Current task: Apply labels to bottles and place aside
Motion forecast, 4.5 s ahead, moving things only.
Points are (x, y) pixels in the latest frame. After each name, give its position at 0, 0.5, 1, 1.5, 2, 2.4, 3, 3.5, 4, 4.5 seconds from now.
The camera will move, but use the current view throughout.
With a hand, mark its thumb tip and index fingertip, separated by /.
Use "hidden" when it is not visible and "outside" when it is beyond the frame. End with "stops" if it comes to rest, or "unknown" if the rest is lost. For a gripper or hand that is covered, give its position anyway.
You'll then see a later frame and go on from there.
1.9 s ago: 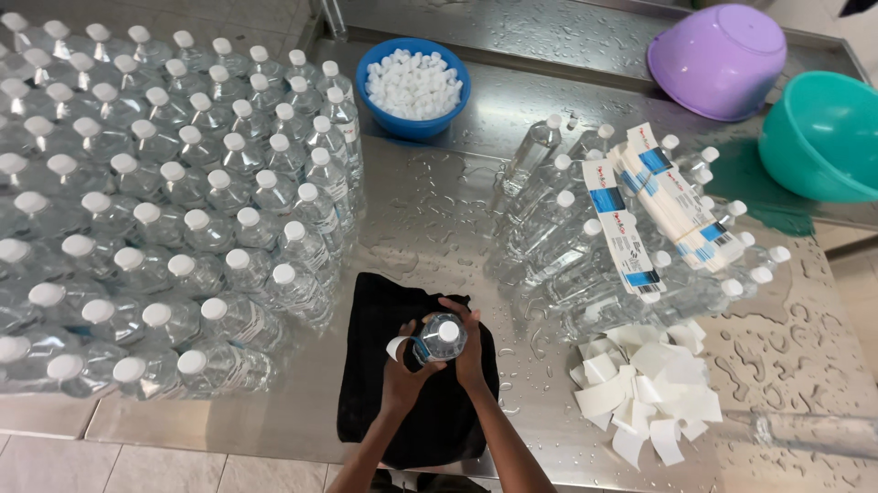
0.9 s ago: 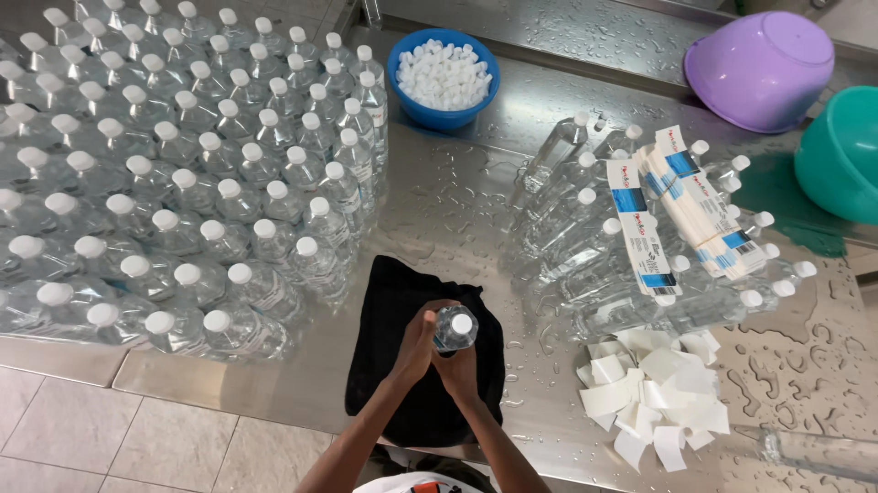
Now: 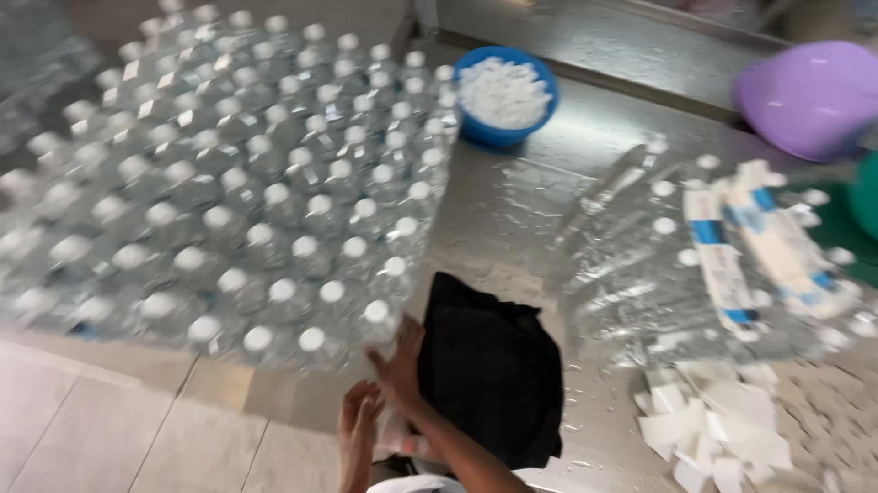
clear water bottle with white cap: (380, 330) (397, 310) stops
clear water bottle with white cap: (627, 219) (627, 219) (627, 219) (620, 216) (586, 222) (516, 309) (496, 391) (516, 389) stops
white and blue printed label: (719, 260) (719, 260) (719, 260) (719, 260) (715, 265) (720, 268) (637, 359) (611, 389) (611, 414) (611, 428)
left hand: (366, 400)/(367, 386) (492, 382)/(509, 368) (610, 310)/(612, 300) (635, 208)/(638, 175) (585, 198)/(569, 178) (498, 255)/(474, 222) (501, 318)/(494, 311) (584, 367)/(600, 356) (616, 392)/(622, 384) (616, 409)/(616, 400)
right hand: (366, 348)/(401, 314) (507, 364)/(485, 352) (638, 412)/(632, 395) (754, 387)/(749, 370) (714, 334)/(715, 321) (749, 333)/(751, 322) (695, 394)/(685, 374) (667, 396)/(668, 361) (662, 390)/(669, 366) (626, 431)/(628, 398)

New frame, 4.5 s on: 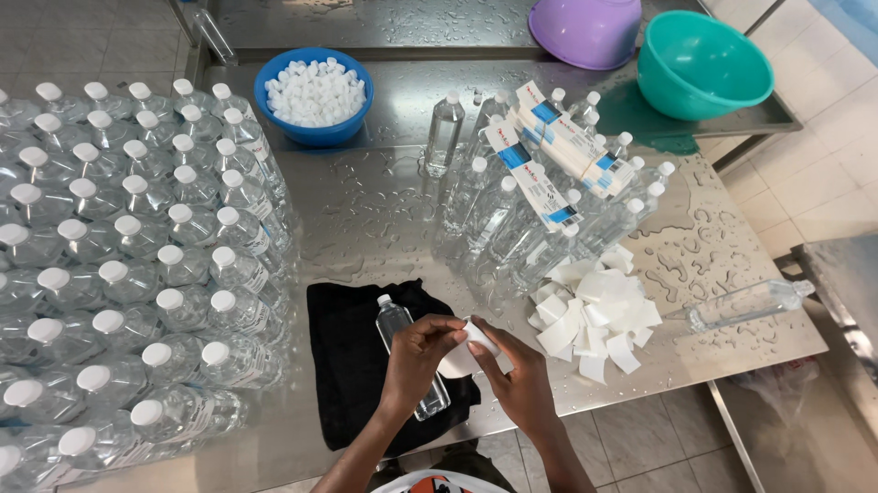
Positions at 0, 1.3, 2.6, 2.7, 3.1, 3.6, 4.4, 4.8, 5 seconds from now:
white and blue printed label: (464, 352) (564, 339) (580, 366) (581, 366) (581, 367) (676, 419) (669, 339) (521, 334) (468, 345)
white backing paper strip: hidden hidden hidden hidden (516, 332) (513, 323) (614, 314) hidden hidden
left hand: (464, 334)/(465, 326) (572, 323)/(574, 313) (562, 357)/(562, 347) (561, 352)/(563, 348) (493, 313)/(504, 316) (479, 289)/(480, 289) (634, 354)/(655, 318) (506, 325)/(503, 291) (456, 321)/(453, 299)
right hand: (472, 348)/(471, 319) (578, 328)/(562, 314) (573, 362)/(567, 351) (571, 362)/(565, 350) (626, 391)/(627, 384) (739, 459)/(736, 461) (687, 345)/(670, 335) (594, 302)/(543, 307) (508, 339)/(507, 308)

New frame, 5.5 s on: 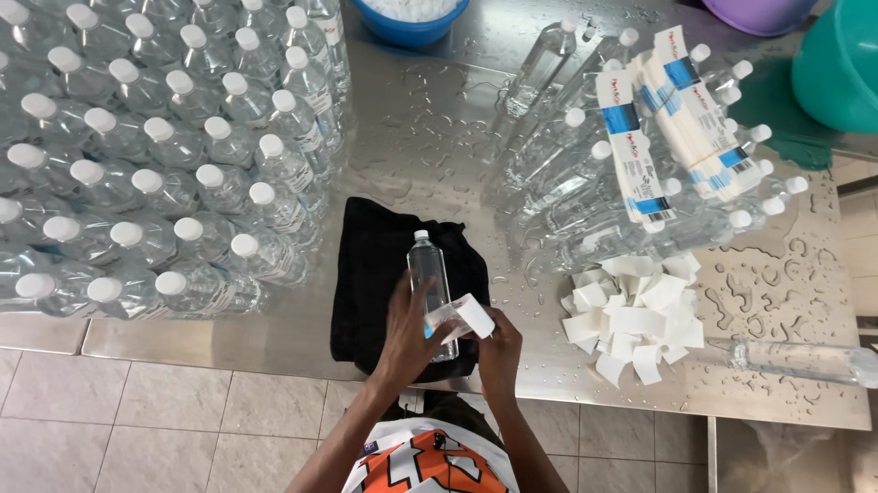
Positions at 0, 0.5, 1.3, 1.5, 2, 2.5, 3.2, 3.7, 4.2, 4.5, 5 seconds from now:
clear water bottle with white cap: (431, 290) (431, 290) (431, 290) (431, 290) (431, 290) (431, 299) (436, 270) (439, 283) stops
white and blue printed label: (458, 316) (429, 297) (433, 266) (432, 266) (432, 266) (428, 267) (434, 275) (436, 295) (433, 292) (432, 295) (423, 292)
left hand: (459, 319)/(434, 273) (409, 298)/(414, 298) (400, 266)/(396, 270) (399, 267)/(395, 271) (397, 268)/(391, 270) (411, 268)/(396, 274) (425, 271)/(414, 264) (424, 307)/(413, 272) (430, 306)/(413, 249) (432, 307)/(407, 247) (421, 305)/(402, 301)
right hand: (474, 319)/(470, 308) (470, 288)/(467, 292) (465, 257)/(463, 258) (464, 258)/(463, 259) (462, 258)/(462, 261) (453, 259)/(453, 265) (466, 248)/(464, 243) (463, 332)/(467, 309) (497, 293)/(476, 255) (488, 263)/(452, 236) (490, 244)/(432, 235)

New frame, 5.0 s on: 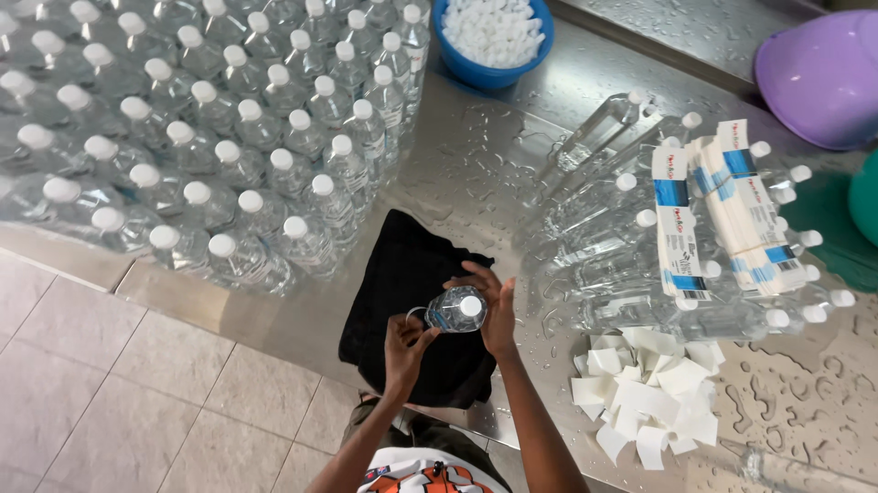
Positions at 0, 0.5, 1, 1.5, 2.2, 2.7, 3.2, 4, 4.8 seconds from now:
clear water bottle with white cap: (457, 310) (463, 311) (454, 312) (388, 313) (270, 296) (295, 284) stops
clear water bottle with white cap: (599, 131) (599, 131) (599, 131) (599, 131) (599, 131) (599, 131) (599, 131) (595, 133) (466, 303)
black cloth: (417, 310) (417, 310) (417, 310) (417, 310) (417, 310) (424, 321) (474, 331) stops
white and blue printed label: (442, 315) (461, 327) (446, 322) (375, 319) (335, 301) (304, 287) stops
left hand: (435, 329)/(416, 321) (446, 340)/(432, 301) (424, 296)/(450, 282) (328, 314)/(349, 275) (310, 327)/(300, 313) (422, 316)/(415, 279) (479, 330)/(475, 293) (603, 149)/(590, 114) (480, 283)/(472, 278)
right hand: (516, 284)/(461, 263) (429, 336)/(457, 285) (422, 326)/(450, 290) (371, 337)/(398, 304) (300, 322)/(313, 294) (437, 304)/(468, 279) (497, 314)/(530, 294) (482, 331)/(493, 311) (664, 318)/(669, 295)

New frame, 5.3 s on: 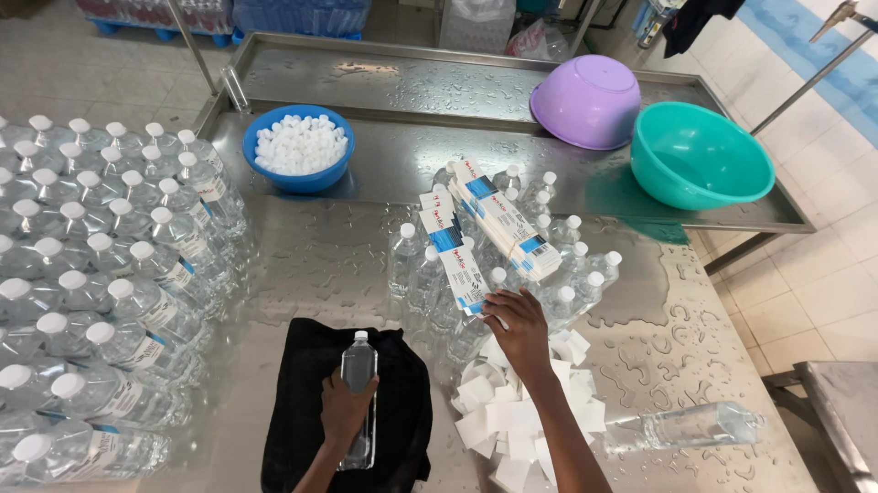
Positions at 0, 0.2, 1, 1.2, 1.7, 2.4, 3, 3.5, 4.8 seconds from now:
white and blue printed label: (456, 252) (457, 262) (349, 395) (332, 404) (357, 415) (445, 405) (449, 425) (444, 404) (378, 444)
white backing paper strip: hidden hidden hidden hidden hidden hidden (537, 378) (520, 416) hidden
left hand: (378, 381)/(340, 372) (367, 381)/(330, 369) (340, 393)/(353, 371) (326, 400)/(341, 383) (365, 394)/(370, 380) (450, 393)/(454, 383) (460, 410)/(462, 404) (448, 389)/(462, 382) (368, 428)/(384, 426)
right hand: (483, 317)/(484, 310) (498, 309)/(493, 296) (360, 398)/(368, 361) (330, 425)/(348, 371) (364, 414)/(372, 375) (462, 388)/(458, 391) (553, 372)/(545, 378) (543, 387)/(539, 376) (372, 442)/(369, 433)

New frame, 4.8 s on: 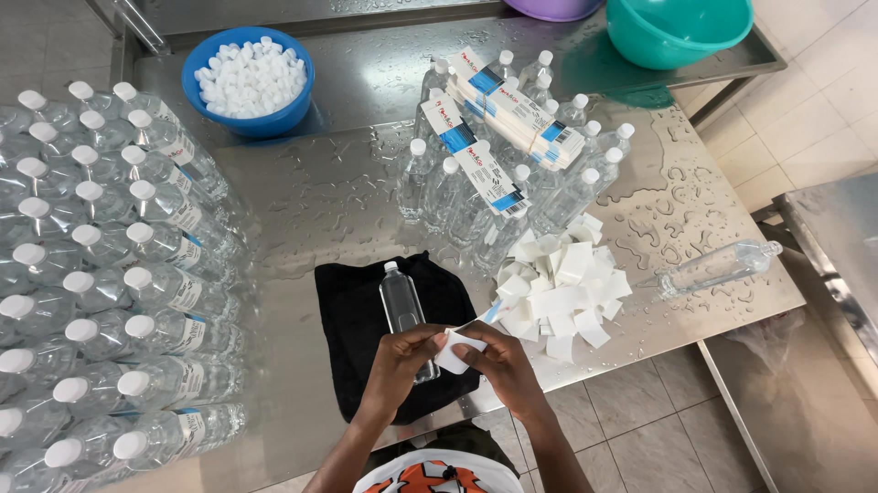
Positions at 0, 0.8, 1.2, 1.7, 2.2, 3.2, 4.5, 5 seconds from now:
white and blue printed label: (458, 348) (505, 355) (568, 344) (581, 332) (624, 341) (523, 310) (411, 330) (403, 301)
white backing paper strip: hidden (431, 303) (522, 324) (531, 304) (514, 298) hidden hidden hidden
left hand: (445, 337)/(456, 333) (400, 278)/(416, 280) (470, 307)/(532, 305) (521, 292)/(532, 291) (497, 288)/(496, 291) (511, 309)/(510, 278) (387, 335)/(395, 332) (379, 313)/(376, 311)
right hand: (452, 348)/(446, 342) (552, 378)/(534, 358) (593, 351)/(574, 332) (626, 353)/(606, 335) (672, 368)/(651, 353) (576, 257)/(533, 254) (433, 320)/(427, 321) (422, 286)/(425, 286)

